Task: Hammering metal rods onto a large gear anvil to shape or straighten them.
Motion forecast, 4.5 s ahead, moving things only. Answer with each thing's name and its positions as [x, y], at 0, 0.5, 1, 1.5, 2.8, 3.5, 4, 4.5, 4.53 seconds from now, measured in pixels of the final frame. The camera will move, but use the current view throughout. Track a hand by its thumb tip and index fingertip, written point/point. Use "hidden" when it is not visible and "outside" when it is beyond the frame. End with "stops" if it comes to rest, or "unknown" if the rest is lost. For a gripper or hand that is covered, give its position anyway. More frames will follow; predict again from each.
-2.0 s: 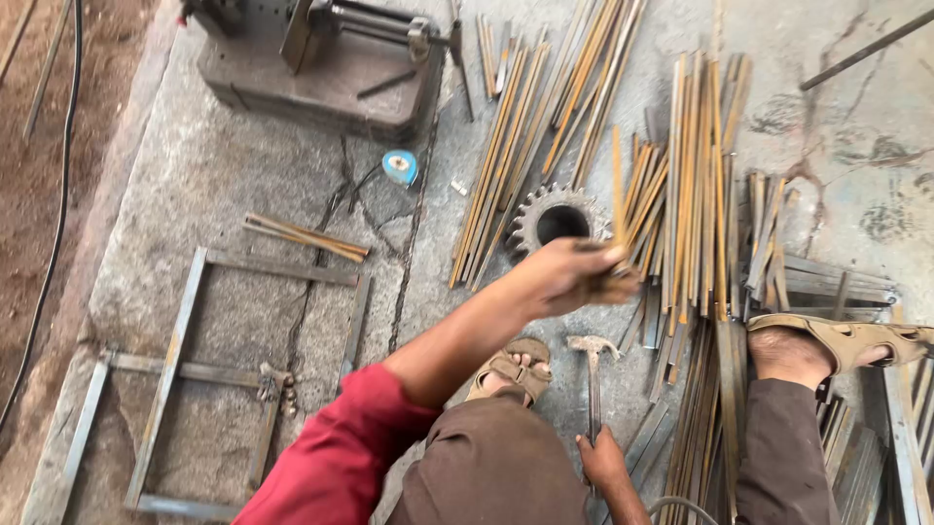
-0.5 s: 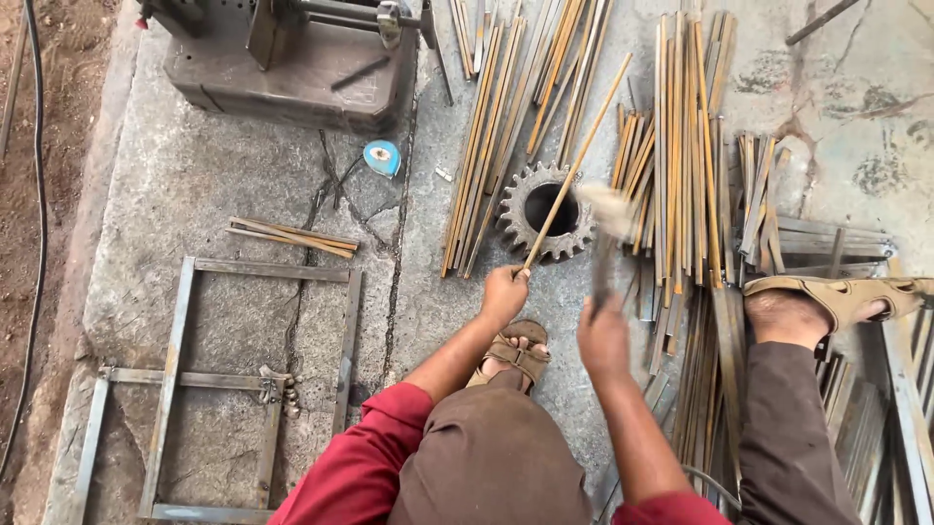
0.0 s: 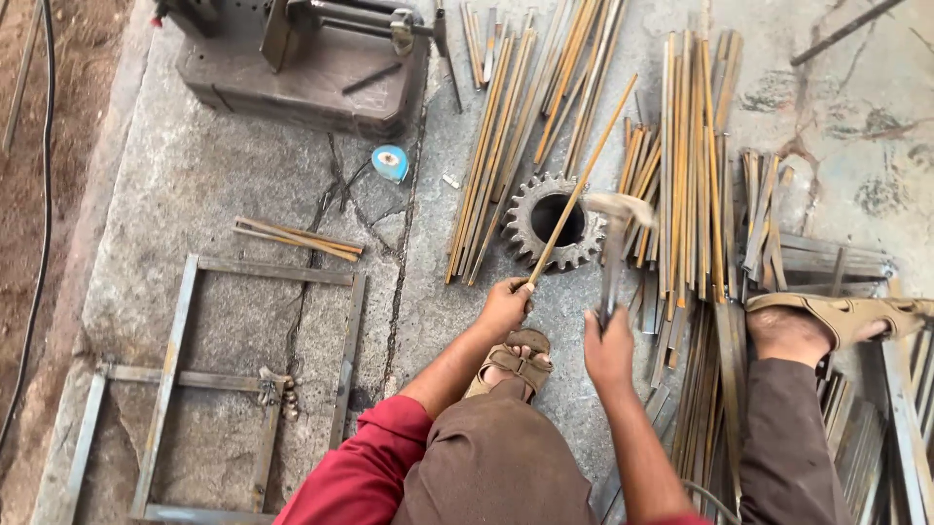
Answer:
claw hammer: [613, 260] [598, 356] [595, 358] [593, 359] [592, 271] [578, 335] [569, 373] stops
thin rusty metal rod: [582, 181] [620, 175] [626, 174] [617, 173] [508, 203] [496, 121] hidden hidden hidden
left hand: [533, 282]/[536, 285] [620, 179]/[645, 218] [642, 199]/[658, 217] [629, 200]/[665, 206] [458, 323]/[465, 335] [461, 230]/[463, 221] [468, 317]/[464, 301] [458, 359]/[455, 346] [459, 358]/[456, 346]
right hand: [588, 314]/[596, 316] [578, 394]/[585, 406] [575, 397]/[584, 406] [574, 399]/[584, 406] [588, 334]/[600, 333] unknown

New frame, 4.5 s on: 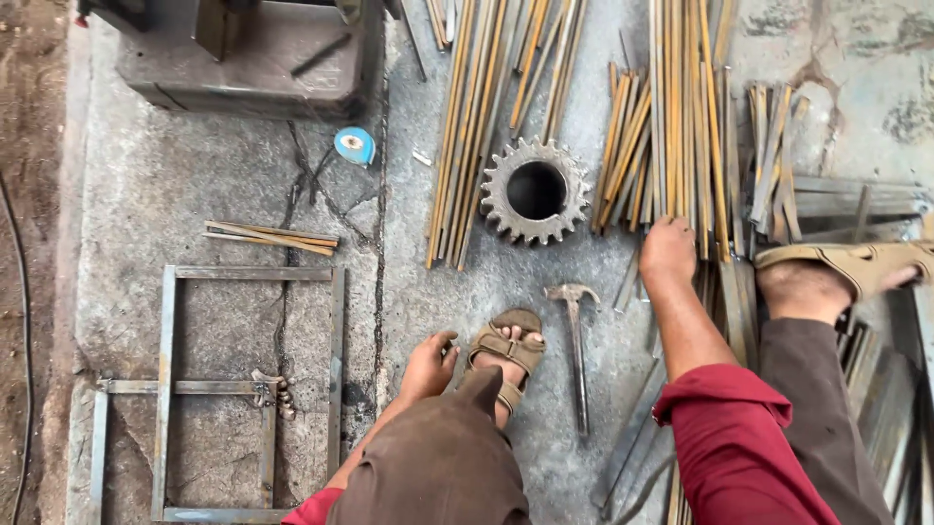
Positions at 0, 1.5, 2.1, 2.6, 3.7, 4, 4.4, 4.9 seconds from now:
thin rusty metal rod: [667, 109] [591, 160] [616, 119] [563, 168] [556, 181] [558, 176] [558, 175] [615, 107]
left hand: [456, 349]/[453, 336] [572, 261]/[577, 253] [614, 175]/[623, 199] [518, 295]/[521, 291] [521, 307]/[521, 304] [522, 307]/[521, 304] [523, 306]/[522, 305] [620, 173]/[627, 186]
right hand: [648, 240]/[662, 226] [578, 379]/[589, 362] [570, 391]/[581, 377] [571, 389]/[574, 384] stops

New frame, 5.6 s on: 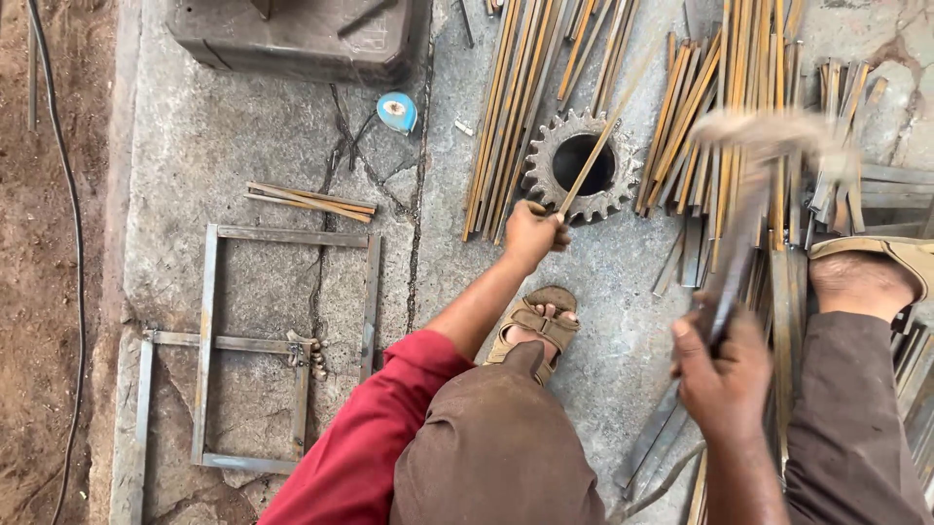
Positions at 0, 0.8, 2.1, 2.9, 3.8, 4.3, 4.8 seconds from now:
claw hammer: [737, 241] [646, 207] [632, 318] [636, 319] [631, 323] [636, 309] [635, 181]
thin rusty metal rod: [604, 136] [602, 138] [584, 168] [674, 107] [661, 130] [582, 154] [564, 174]
left hand: [559, 216]/[546, 210] [554, 241]/[536, 236] [518, 268]/[527, 276] [682, 181]/[698, 187] [667, 177]/[688, 186] [524, 277]/[524, 277] [505, 293]/[506, 313]
right hand: [682, 324]/[695, 302] [645, 264]/[660, 269] [615, 366]/[631, 374] [613, 367]/[627, 374] [606, 356]/[612, 351] [619, 360]/[622, 346] [638, 239]/[651, 232]

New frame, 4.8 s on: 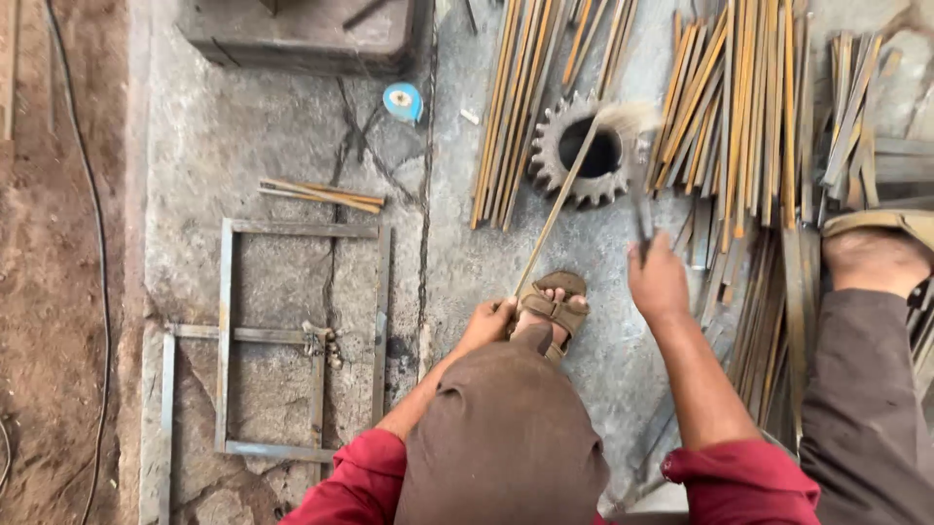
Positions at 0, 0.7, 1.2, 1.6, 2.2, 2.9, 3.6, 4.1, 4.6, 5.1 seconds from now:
claw hammer: [639, 187] [792, 74] [643, 267] [635, 329] [635, 325] [635, 329] [638, 327] [687, 267] [648, 232] [642, 322]
thin rusty metal rod: [569, 182] [550, 230] [559, 222] [661, 133] [666, 123] [664, 118] [629, 133] [615, 116] [614, 116] [674, 88]
left hand: [514, 300]/[515, 319] [487, 346]/[485, 363] [520, 314]/[516, 319] [670, 176]/[692, 200] [681, 170]/[719, 167] [685, 181]/[723, 177] [631, 221]/[648, 225] [564, 213]/[557, 225] [565, 221]/[566, 232] [680, 108]/[707, 150]
right hand: [644, 243]/[656, 237] [717, 161]/[754, 158] [636, 327]/[641, 344] [622, 373]/[634, 383] [620, 373]/[632, 379] [620, 374]/[632, 379] [621, 362]/[620, 357] [642, 361]/[649, 355] [624, 310]/[639, 308] [624, 376]/[629, 377]

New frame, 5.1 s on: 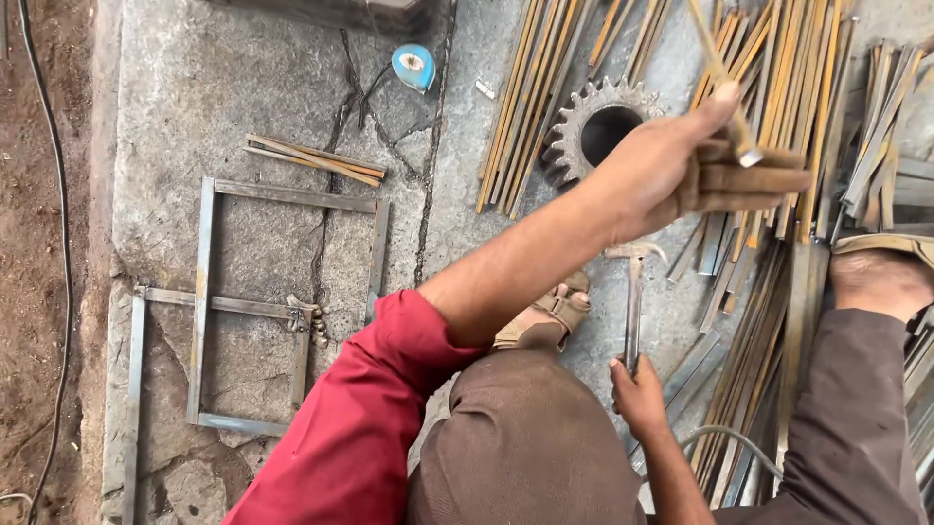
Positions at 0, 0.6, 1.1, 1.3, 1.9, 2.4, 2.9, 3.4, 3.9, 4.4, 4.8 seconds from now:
claw hammer: [633, 311] [678, 284] [673, 216] [702, 209] [644, 312] [637, 316] [726, 251] [761, 123] [700, 217] [645, 301] [638, 312]
thin rusty metal rod: [717, 66] [626, 116] [618, 110] [620, 96] [727, 84] [717, 87] [622, 114] [580, 180] [556, 203] outside hidden
left hand: [720, 90]/[743, 140] [589, 235]/[584, 243] [574, 194]/[575, 215] [572, 200]/[572, 217] [743, 80]/[775, 154] [730, 81]/[769, 155] [558, 235]/[567, 240] [499, 313]/[505, 319] [497, 314]/[498, 333] [676, 14]/[639, 3] [516, 271]/[516, 268]
right hand: [611, 363]/[616, 365] [646, 349]/[645, 347] [645, 275]/[647, 279] [640, 285]/[661, 283] [623, 364]/[628, 371] [614, 362]/[619, 362] [669, 334]/[683, 316] [685, 217]/[714, 209] [651, 275]/[654, 287] [616, 350]/[624, 359] [691, 267]/[696, 268]

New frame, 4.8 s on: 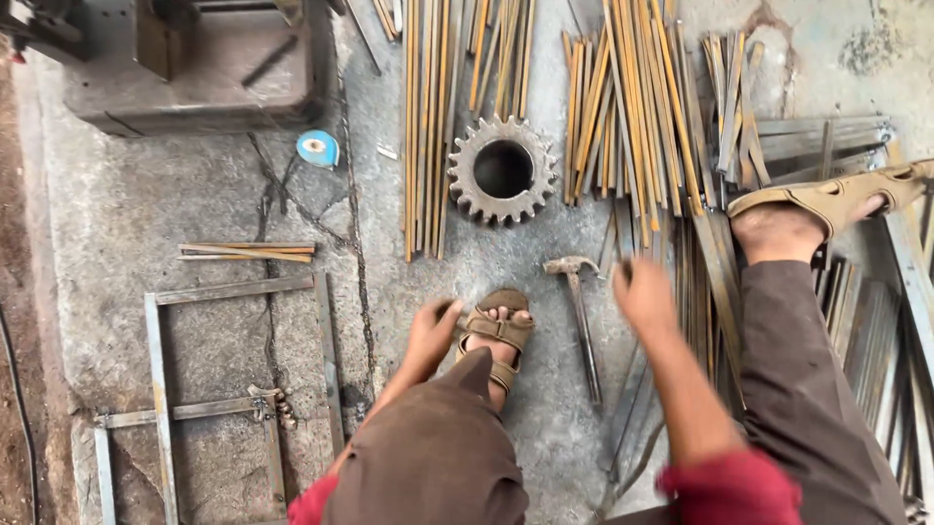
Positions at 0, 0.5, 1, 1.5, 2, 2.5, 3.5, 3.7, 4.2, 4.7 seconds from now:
thin rusty metal rod: hidden [599, 102] [522, 141] [519, 159] [522, 159] [521, 166] hidden hidden hidden hidden
thin rusty metal rod: hidden hidden hidden hidden hidden hidden [633, 100] [635, 99] [581, 115] [479, 163]
left hand: [460, 306]/[462, 303] [460, 312]/[463, 309] [493, 295]/[493, 289] [497, 298]/[501, 295] [495, 293]/[495, 295] [489, 292]/[492, 287] [450, 305]/[454, 302] [450, 311]/[454, 313] [449, 305]/[452, 301] [482, 301]/[490, 298]
right hand: [616, 268]/[623, 269] [586, 215]/[592, 195] [489, 313]/[497, 297] [572, 320]/[577, 309] [574, 319]/[579, 308] [516, 308]/[527, 290] [634, 208]/[643, 206] [629, 219]/[637, 205] [556, 226]/[562, 204] [494, 309]/[493, 292]

